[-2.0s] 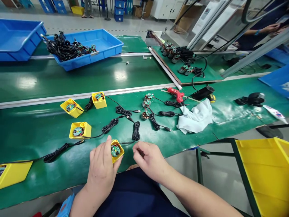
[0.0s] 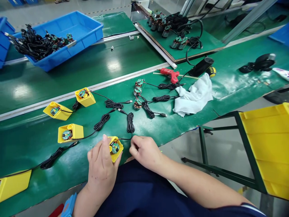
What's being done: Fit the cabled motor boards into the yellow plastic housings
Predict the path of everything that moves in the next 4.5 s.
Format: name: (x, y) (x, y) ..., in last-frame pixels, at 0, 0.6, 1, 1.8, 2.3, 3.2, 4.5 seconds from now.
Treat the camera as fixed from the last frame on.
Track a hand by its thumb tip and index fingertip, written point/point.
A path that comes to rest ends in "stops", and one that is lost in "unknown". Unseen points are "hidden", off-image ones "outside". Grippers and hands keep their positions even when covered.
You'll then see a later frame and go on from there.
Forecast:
yellow housing with cabled motor board: (115, 149) (105, 153) (105, 152) stops
left hand: (119, 148)/(106, 138) (111, 155)/(92, 140) (109, 159)/(94, 143) (108, 158)/(92, 142) (109, 158)/(93, 141) (108, 158)/(93, 142) (109, 158)/(105, 150)
right hand: (134, 145)/(134, 150) (120, 154)/(120, 159) (115, 155)/(118, 157) (115, 154)/(119, 158) (115, 149)/(119, 154) (115, 153)/(118, 156) (119, 154)/(117, 156)

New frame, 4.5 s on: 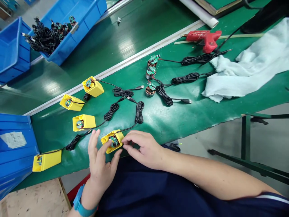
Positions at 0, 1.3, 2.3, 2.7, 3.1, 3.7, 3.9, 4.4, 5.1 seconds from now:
yellow housing with cabled motor board: (113, 141) (111, 139) (113, 139) (113, 140) (112, 141) (113, 141) (114, 143) (116, 146) (125, 148)
left hand: (118, 148)/(112, 141) (116, 146)/(101, 122) (114, 142)/(103, 115) (115, 142)/(107, 113) (113, 142)/(109, 115) (112, 144)/(105, 116) (113, 148)/(104, 117) (117, 152)/(106, 118) (129, 156)/(113, 127)
right hand: (126, 146)/(123, 148) (126, 149)/(123, 150) (126, 140)/(124, 143) (135, 153)/(124, 146) (126, 148)/(123, 146) (127, 136)/(128, 139) (126, 147)/(134, 148) (127, 154)/(127, 155) (138, 149)/(138, 155)

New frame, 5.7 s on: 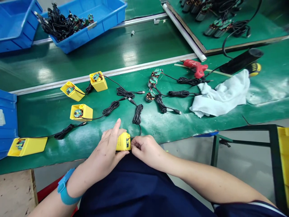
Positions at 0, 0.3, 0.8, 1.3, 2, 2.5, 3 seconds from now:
yellow housing with cabled motor board: (123, 142) (124, 143) (125, 148) (124, 149) (125, 148) (117, 147) (105, 143)
left hand: (126, 149)/(120, 121) (127, 150)/(117, 122) (126, 151)/(120, 136) (125, 151)/(119, 143) (127, 152)/(126, 149) (121, 152)/(103, 139) (104, 151)/(96, 135)
right hand: (134, 146)/(134, 151) (136, 148)/(135, 152) (135, 150)/(133, 150) (136, 150)/(134, 151) (137, 149)/(137, 152) (137, 147)/(138, 147) (132, 142)/(127, 139)

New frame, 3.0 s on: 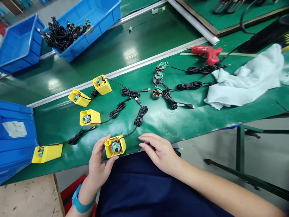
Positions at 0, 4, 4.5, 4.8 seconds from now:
yellow housing with cabled motor board: (115, 146) outside outside outside
left hand: (115, 154)/(105, 139) outside outside outside

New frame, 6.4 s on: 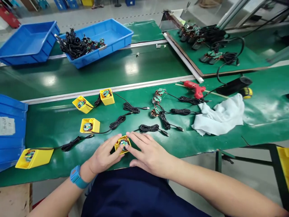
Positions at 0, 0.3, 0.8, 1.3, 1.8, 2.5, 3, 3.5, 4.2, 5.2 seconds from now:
left hand: (120, 153)/(125, 147) (120, 152)/(125, 148) (121, 150)/(126, 148) (120, 152)/(124, 149) (120, 153)/(125, 146) (121, 151)/(123, 152) (121, 151)/(123, 153) (121, 151)/(122, 152) (119, 153)/(124, 147) (120, 153)/(124, 146)
right hand: (129, 163)/(125, 146) (126, 163)/(124, 147) (127, 161)/(124, 147) (129, 157)/(124, 144) (125, 162)/(121, 150) (123, 163)/(123, 152) (124, 162)/(123, 152) (125, 162)/(124, 149) (126, 155)/(124, 148) (126, 153)/(123, 144)

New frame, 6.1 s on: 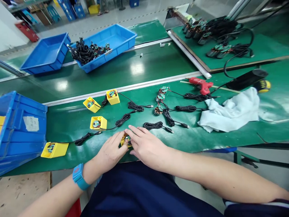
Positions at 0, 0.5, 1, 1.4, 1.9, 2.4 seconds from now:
yellow housing with cabled motor board: (126, 140) (129, 139) (130, 139) (131, 140) (117, 153) (84, 176)
left hand: (125, 146)/(128, 143) (126, 146)/(133, 138) (126, 145)/(135, 137) (130, 144)/(130, 127) (117, 158)/(115, 139) (87, 180)/(79, 162)
right hand: (129, 150)/(129, 141) (151, 137)/(150, 130) (150, 134)/(150, 124) (150, 133)/(151, 133) (124, 133)/(127, 139) (90, 157)/(91, 160)

